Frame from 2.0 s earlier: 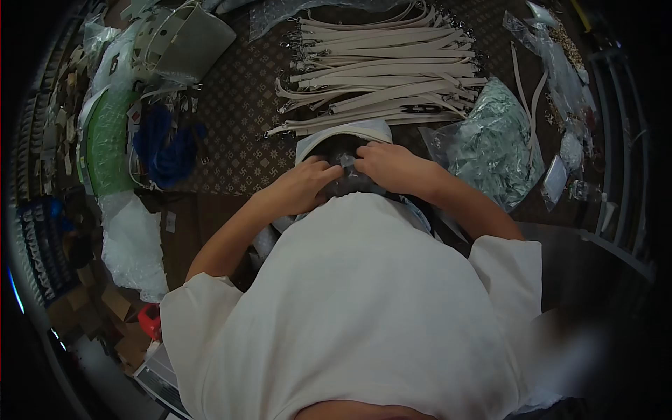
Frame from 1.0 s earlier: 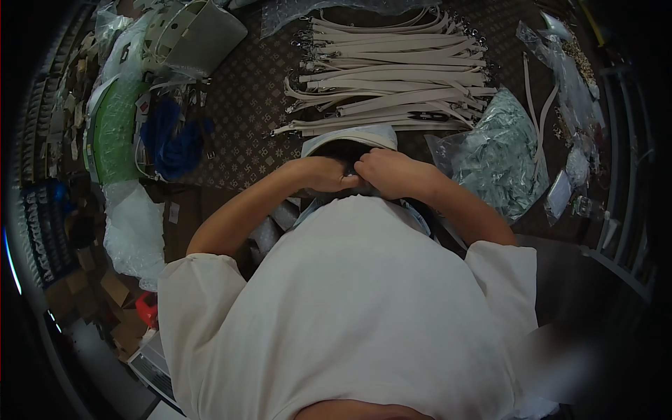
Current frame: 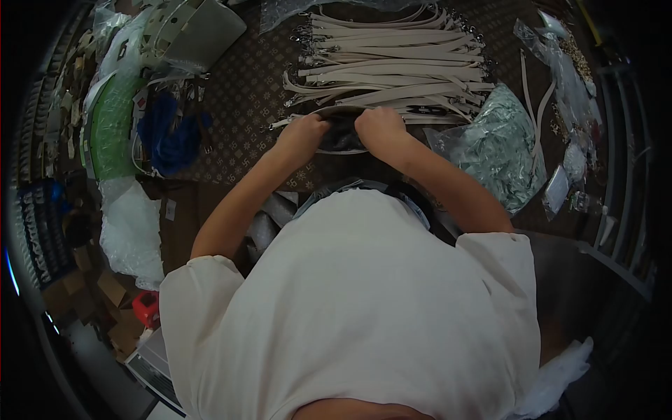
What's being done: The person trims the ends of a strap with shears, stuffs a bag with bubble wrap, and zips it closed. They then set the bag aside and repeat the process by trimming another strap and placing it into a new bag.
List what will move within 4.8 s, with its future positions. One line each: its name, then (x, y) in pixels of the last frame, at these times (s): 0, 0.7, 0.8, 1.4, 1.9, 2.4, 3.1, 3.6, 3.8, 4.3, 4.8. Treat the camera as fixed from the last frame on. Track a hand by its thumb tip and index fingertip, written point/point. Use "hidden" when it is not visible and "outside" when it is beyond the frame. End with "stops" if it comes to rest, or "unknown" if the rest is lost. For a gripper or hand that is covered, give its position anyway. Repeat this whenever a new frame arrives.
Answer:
light blue patterned zip bag: (342, 128) (337, 140) (355, 141) (366, 138) stops
bubble wrap wad: (342, 139) (365, 164) (369, 153) (362, 161) stops
cream strap with metal clasps: hidden hidden hidden (357, 73) (410, 130) (397, 103) (533, 106) stops
cream strap with metal clasps: hidden hidden hidden hidden hidden hidden (398, 90) (383, 85) (397, 96) (403, 134) (406, 145)
left hand: (319, 141)/(324, 129) (350, 180)/(363, 169) (347, 184)/(357, 173) (329, 80)/(337, 64) (356, 157)/(359, 169) (300, 107)/(308, 106) (333, 128)/(337, 122) (346, 104)/(349, 92) (379, 85)/(386, 72) (318, 154)/(340, 152) (323, 165)/(334, 160)
right hand: (367, 133)/(366, 131) (353, 129)/(353, 128) (360, 94)/(357, 91) (379, 74)/(381, 72) (465, 98)/(470, 103) (504, 117)/(496, 124) (437, 93)/(438, 90) (420, 86)/(420, 77) (415, 112)/(407, 89) (488, 139)/(484, 106) (480, 150)/(472, 116)

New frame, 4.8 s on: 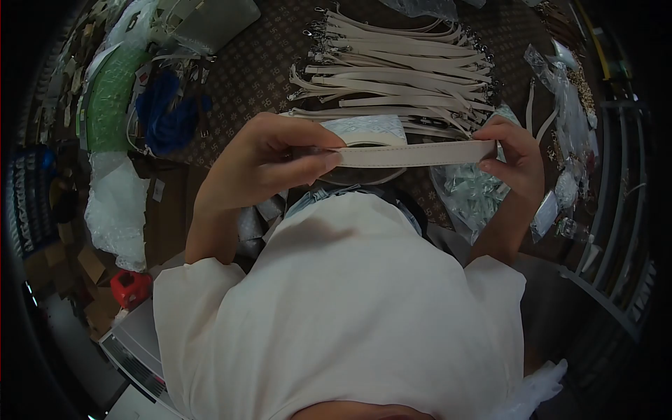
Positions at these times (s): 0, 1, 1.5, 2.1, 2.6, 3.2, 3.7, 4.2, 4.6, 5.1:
cream strap with metal clasps: (412, 155) (539, 156) stops
cream strap with metal clasps: hidden (411, 101) (385, 100) (407, 148) (409, 155) (366, 138) (402, 122) (419, 133) (503, 161) (516, 188)
black thread snips: hidden (432, 122) (432, 122) (432, 122) (432, 122) (432, 122) (446, 117) (461, 113) (501, 174) (472, 192)
left hand: (330, 166)/(342, 162) (324, 109)/(329, 90) (345, 107)/(354, 88) (334, 160)/(357, 160) (338, 171)/(350, 162) (321, 99)/(344, 97) (359, 140)/(383, 144) (377, 155)/(386, 174) (437, 166)/(448, 164) (444, 182)/(444, 195)
right hand: (481, 169)/(479, 136) (442, 104)/(444, 95) (406, 110)/(409, 107) (474, 130)/(473, 134) (475, 141)/(474, 142) (369, 194)/(362, 190) (432, 124)/(434, 119) (454, 123)/(456, 121) (500, 187)/(503, 162) (457, 208)/(482, 183)

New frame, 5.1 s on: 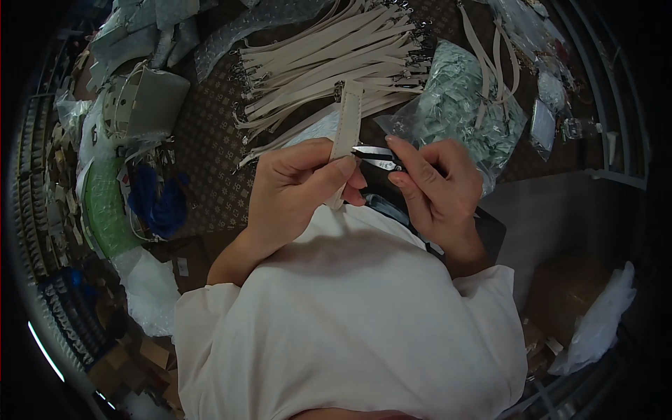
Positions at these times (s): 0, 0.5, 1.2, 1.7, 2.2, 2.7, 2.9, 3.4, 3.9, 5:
cream strap with metal clasps: (344, 142) (348, 139) (344, 139) (374, 149) (363, 145) (366, 143) (389, 151) (388, 153) (389, 151) (364, 133)
black thread snips: (380, 157) (380, 159) (424, 129) (421, 119) (394, 163) (400, 153) (428, 146) (446, 108) (450, 129) (413, 135)
left hand: (346, 163)/(358, 175) (352, 167)/(367, 169) (350, 165)/(366, 146) (371, 176)/(391, 168) (365, 170)/(378, 173) (367, 164)/(380, 167) (374, 161)/(391, 168) (379, 160)/(396, 157) (376, 156)/(383, 181) (356, 142)/(386, 138)
right hand: (390, 178)/(393, 140) (388, 180)/(396, 146) (427, 150)/(419, 129) (398, 126)/(384, 153) (399, 183)/(405, 145) (394, 172)/(402, 139) (406, 161)/(379, 140) (413, 105)/(391, 131) (416, 114)/(386, 143) (411, 157)/(421, 125)

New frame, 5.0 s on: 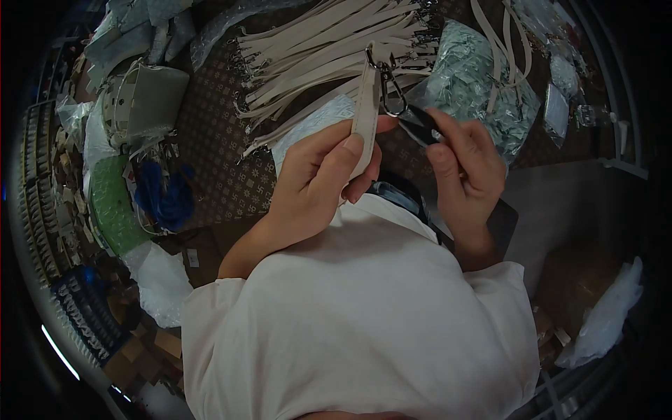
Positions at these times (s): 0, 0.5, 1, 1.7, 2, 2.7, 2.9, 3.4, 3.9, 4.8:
cream strap with metal clasps: (364, 126) (376, 127) (379, 128) (382, 130) (382, 130) (332, 133) (294, 143) (294, 155) (239, 86) (281, 141)
black thread snips: (420, 126) (398, 146) (393, 148) (391, 151) (390, 151) (431, 100) stops
left hand: (355, 137)/(389, 131) (363, 146)/(386, 164) (368, 151)/(374, 182) (367, 150)/(401, 146) (368, 151)/(403, 139) (320, 98)/(369, 102) (156, 113)/(162, 72) (165, 159)/(228, 94) (124, 207)/(142, 229) (237, 163)/(278, 160)
right hand: (418, 152)/(428, 116) (403, 167)/(413, 129) (395, 171)/(407, 131) (398, 171)/(410, 134) (398, 172)/(412, 135) (364, 159)/(351, 135) (350, 175)/(347, 183) (395, 88)/(384, 71) (399, 33)/(399, 34) (311, 134)/(303, 134)

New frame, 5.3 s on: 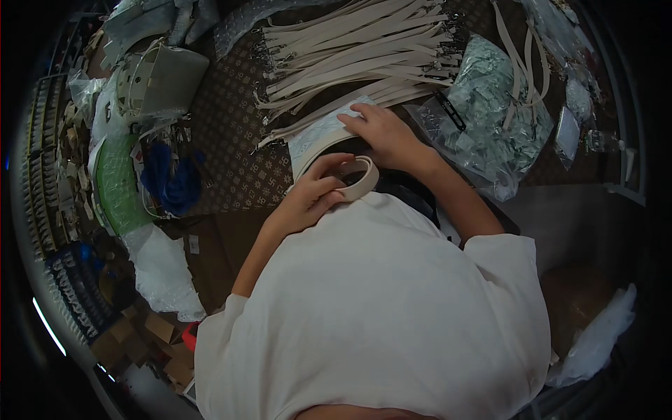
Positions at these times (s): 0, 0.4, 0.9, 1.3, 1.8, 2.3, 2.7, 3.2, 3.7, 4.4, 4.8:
light blue patterned zip bag: (326, 142) (322, 139) (328, 142) (333, 156) (331, 154) (280, 198) (268, 213) (281, 203) (301, 170) (223, 200) (249, 250)
cream strap with metal clasps: (355, 178) (348, 155) (347, 155) hidden hidden hidden hidden hidden hidden hidden hidden
left hand: (342, 187)/(342, 181) (345, 158)/(339, 157) (329, 153)/(336, 148) (314, 149)/(314, 141) (272, 193)/(273, 183) (283, 208)/(279, 200) (278, 212)/(280, 212) (288, 215)/(291, 221) (266, 187)/(267, 185) (219, 183)/(228, 154) (248, 278)/(251, 270)
right hand: (360, 133)/(348, 118) (361, 135)/(356, 131) (368, 139)/(364, 136) (369, 141)/(366, 139) (286, 199)/(289, 182) (287, 207)/(287, 208) (287, 200)/(281, 196) (302, 195)/(306, 190) (332, 116)/(341, 111) (213, 222)/(188, 193) (219, 211)/(196, 195)

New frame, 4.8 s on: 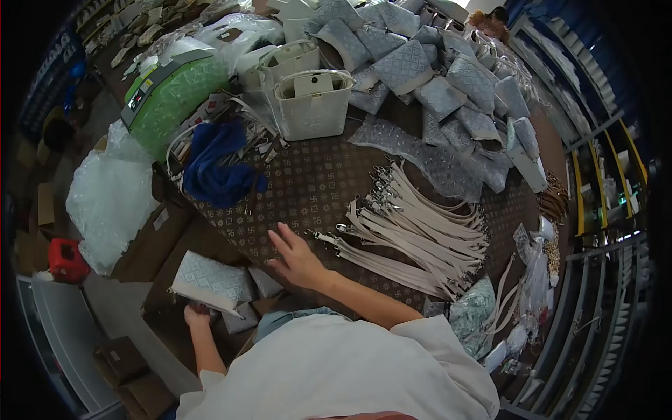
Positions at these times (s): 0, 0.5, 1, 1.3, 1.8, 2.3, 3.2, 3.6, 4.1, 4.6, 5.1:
cream handbag with handles: (314, 107) (314, 107) (314, 107) (314, 107) (314, 107) (292, 145) (314, 101) (317, 111) stops
light blue patterned zip bag: (342, 44) (342, 44) (358, 44) (402, 58) (382, 175) (348, 173) stops
light blue patterned zip bag: (370, 98) (370, 98) (366, 96) (391, 119) (360, 205) stops
light blue patterned zip bag: (363, 79) (363, 79) (363, 79) (373, 101) (368, 129) (368, 129) (368, 129) (368, 129) hidden hidden hidden
light blue patterned zip bag: (446, 131) (446, 131) (446, 131) (446, 131) (446, 131) (491, 148) (401, 272) (388, 295) (375, 301) stops
left hand: (185, 300)/(192, 294) (321, 60)/(319, 60) (361, 56)/(358, 65) (393, 93)/(390, 90) (347, 165)/(348, 161) (304, 145)/(294, 109) (317, 88)/(336, 77) (390, 278)/(405, 280) (366, 315)/(385, 289) (363, 298)/(373, 292) (368, 288)/(374, 281)
right hand: (274, 262)/(272, 232) (383, 146)/(390, 143) (367, 92)/(369, 95) (406, 117)/(402, 113) (476, 158)/(474, 160) (498, 155)/(498, 160) (400, 291)/(398, 286) (378, 308)/(376, 302) (458, 342)/(461, 341) (463, 339)/(465, 338) (473, 334)/(476, 333)

